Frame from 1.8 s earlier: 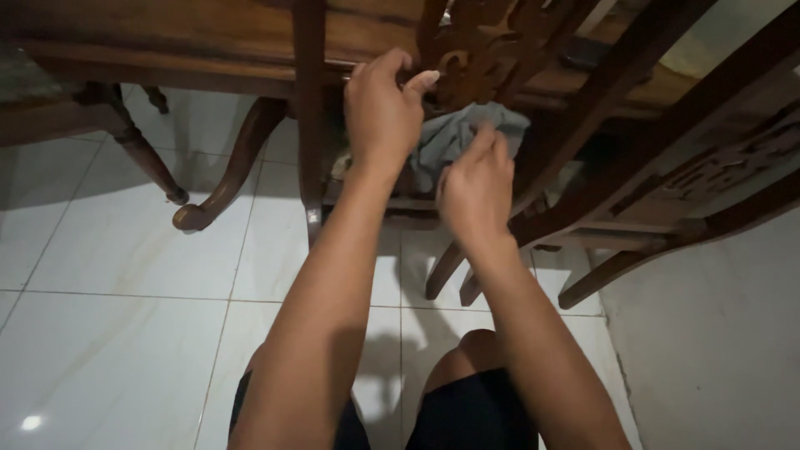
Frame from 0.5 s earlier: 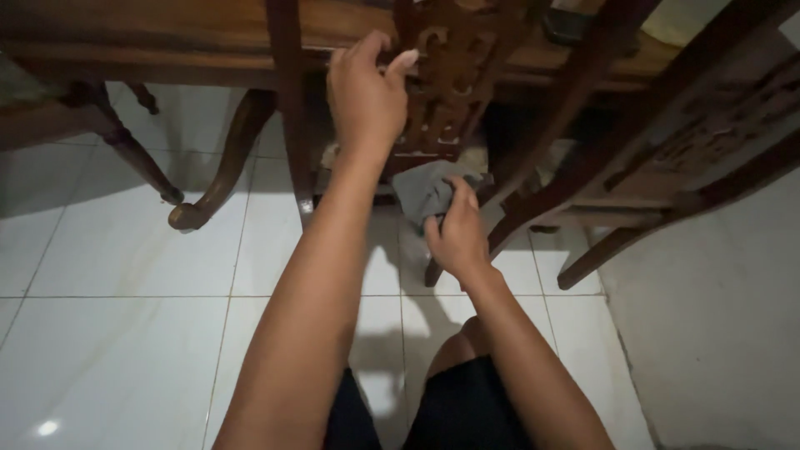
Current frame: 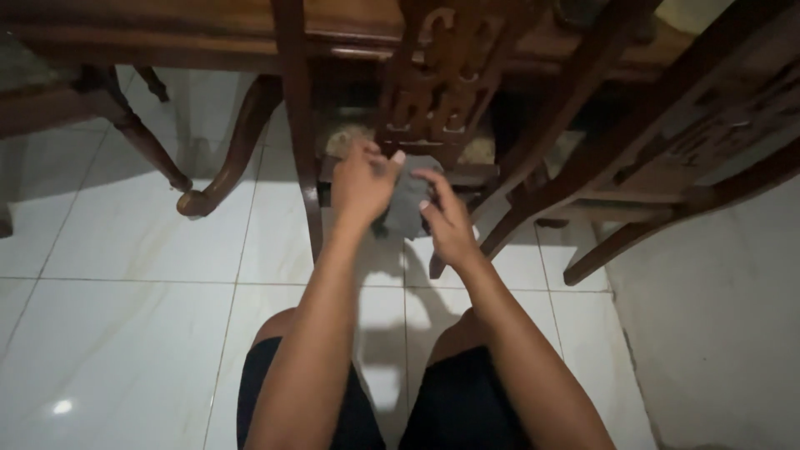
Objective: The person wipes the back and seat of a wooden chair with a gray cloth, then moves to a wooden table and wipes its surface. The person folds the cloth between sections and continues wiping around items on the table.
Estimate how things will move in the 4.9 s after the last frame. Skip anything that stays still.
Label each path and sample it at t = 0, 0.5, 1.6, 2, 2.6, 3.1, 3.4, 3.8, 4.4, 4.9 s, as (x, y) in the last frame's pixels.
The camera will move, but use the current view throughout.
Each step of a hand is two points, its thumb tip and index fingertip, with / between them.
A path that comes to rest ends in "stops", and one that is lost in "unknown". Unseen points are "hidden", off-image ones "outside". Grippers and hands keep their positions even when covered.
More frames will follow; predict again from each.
gray cloth: (411, 195) (414, 189) (413, 229) (428, 238) (397, 220) (407, 237) (402, 230) (394, 237) (402, 227) (386, 227)
left hand: (402, 155)/(378, 146) (409, 187)/(402, 172) (387, 192)/(378, 181) (420, 270)/(420, 200) (395, 207)/(386, 200) (386, 233)/(377, 220) (359, 220)/(349, 219) (348, 220)/(342, 214) (346, 211)/(349, 204) (395, 244)/(388, 193)
right hand: (425, 208)/(420, 174) (431, 195)/(443, 152) (433, 229)/(426, 204) (446, 203)/(433, 183) (416, 225)/(414, 194) (446, 215)/(439, 204) (455, 201)/(460, 202) (443, 210)/(451, 210) (475, 190)/(479, 169) (413, 243)/(415, 234)

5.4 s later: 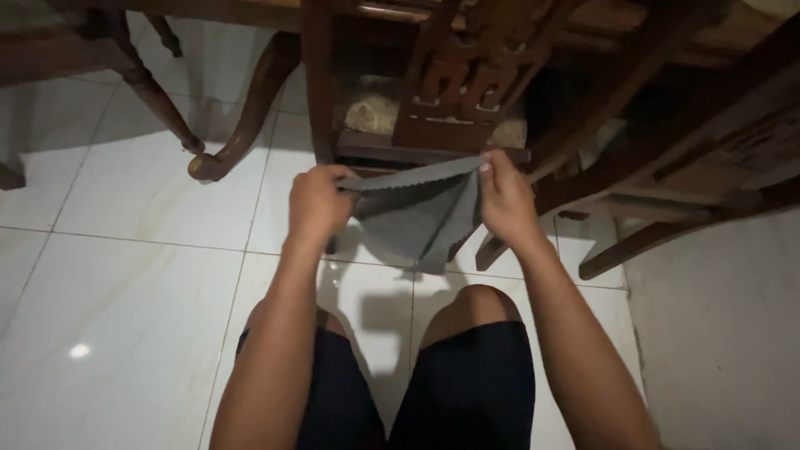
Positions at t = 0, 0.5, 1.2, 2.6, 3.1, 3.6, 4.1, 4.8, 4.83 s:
gray cloth: (415, 215) (407, 184) (404, 197) (400, 255) (401, 215) (407, 228) (407, 211) (429, 228) (427, 224)
left hand: (350, 195)/(356, 177) (330, 139)/(323, 154) (314, 152)/(313, 177) (390, 197)/(389, 193) (390, 237)/(411, 192) (384, 208)/(366, 185) (388, 191)/(383, 181) (402, 232)/(397, 227) (399, 230)/(395, 226)
right hand: (483, 165)/(481, 164) (486, 180)/(499, 160) (490, 159)/(492, 172) (398, 197)/(400, 185) (400, 209)/(398, 182) (434, 193)/(423, 183) (452, 191)/(447, 173) (448, 193)/(454, 181) (454, 189)/(460, 178)

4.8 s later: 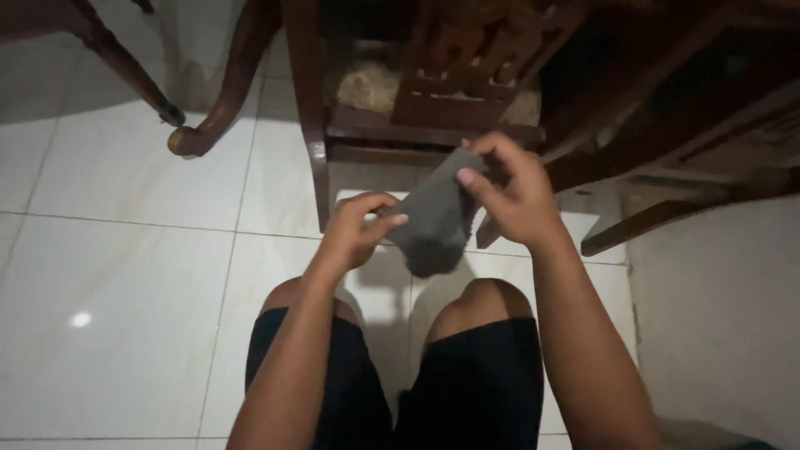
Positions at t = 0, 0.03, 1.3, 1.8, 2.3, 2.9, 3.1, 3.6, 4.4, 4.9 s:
gray cloth: (435, 215) (433, 210) (420, 178) (441, 131) outside hidden hidden hidden hidden hidden
left hand: (404, 218)/(398, 211) (401, 215)/(395, 210) (306, 132)/(314, 136) (290, 81)/(304, 91) outside unknown
right hand: (460, 177)/(468, 162) (467, 172)/(475, 159) (525, 132)/(516, 124) (585, 127)/(581, 118) outside unknown

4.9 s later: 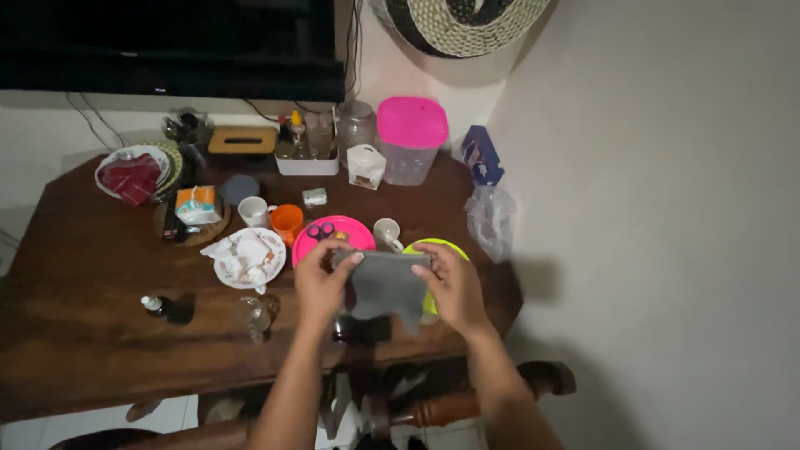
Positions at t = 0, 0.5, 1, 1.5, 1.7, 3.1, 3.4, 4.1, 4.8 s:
gray cloth: (386, 285) (404, 267) (411, 259) (416, 272) (418, 285) (436, 404) (429, 403) (421, 414) (433, 419)
left hand: (361, 257)/(353, 247) (411, 264)/(401, 241) (394, 251)/(386, 243) (400, 264)/(396, 253) (411, 276)/(406, 265) (407, 401)/(400, 396) (408, 390)/(398, 372) (409, 396)/(399, 392) (410, 396)/(399, 397)
right hand: (414, 266)/(415, 249) (408, 279)/(406, 255) (427, 250)/(430, 234) (430, 261)/(433, 251) (425, 278)/(423, 265) (439, 372)/(438, 368) (443, 375)/(443, 367) (422, 392)/(433, 393) (443, 401)/(436, 380)

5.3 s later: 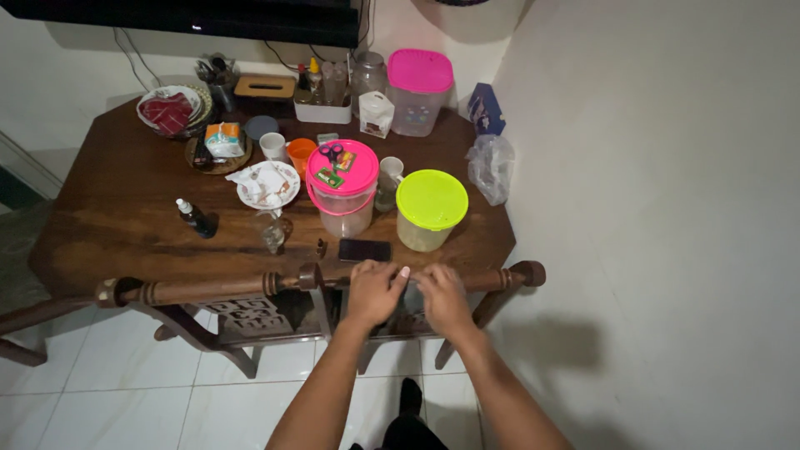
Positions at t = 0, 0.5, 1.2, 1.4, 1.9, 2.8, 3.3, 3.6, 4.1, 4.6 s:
gray cloth: (415, 297) (434, 291) (425, 284) (423, 296) (418, 294) (427, 290) (426, 242) (447, 205) (439, 232) (445, 288)
left hand: (408, 271)/(398, 270) (428, 284)/(418, 273) (407, 262)/(401, 263) (405, 268)/(400, 267) (406, 256)/(401, 259) (413, 272)/(409, 267) (405, 224)/(397, 202) (403, 198)/(400, 199) (421, 213)/(429, 205) (424, 283)/(423, 266)
right hand: (426, 284)/(416, 272) (440, 270)/(442, 267) (427, 281)/(434, 266) (423, 267)/(439, 281) (422, 272)/(430, 279) (428, 279)/(430, 260) (445, 246)/(444, 212) (449, 224)/(464, 192) (456, 219)/(481, 176) (457, 280)/(473, 251)

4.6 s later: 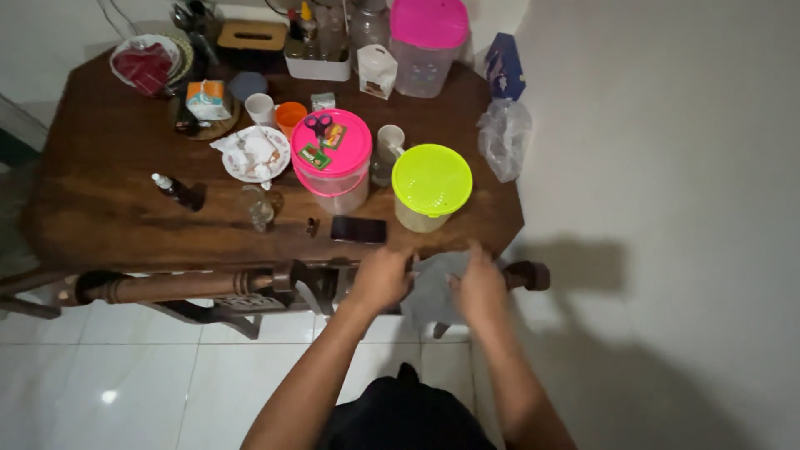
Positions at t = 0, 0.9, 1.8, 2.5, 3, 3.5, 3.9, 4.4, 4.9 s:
gray cloth: (435, 288) (421, 287) (429, 292) (450, 293) (385, 298) (258, 334) (234, 301) (242, 265) (235, 263)
left hand: (412, 281)/(413, 262) (368, 262)/(372, 255) (373, 255)/(374, 254) (369, 257)/(370, 255) (361, 278)/(357, 275) (237, 341)/(245, 327) (197, 303)/(194, 294) (187, 267)/(184, 260) (173, 260)/(170, 257)
right hand: (448, 279)/(468, 247) (413, 299)/(416, 273) (409, 292)/(425, 272) (436, 292)/(435, 272) (371, 302)/(369, 273) (270, 335)/(269, 321) (234, 304)/(232, 284) (231, 294)/(209, 261) (244, 297)/(208, 285)

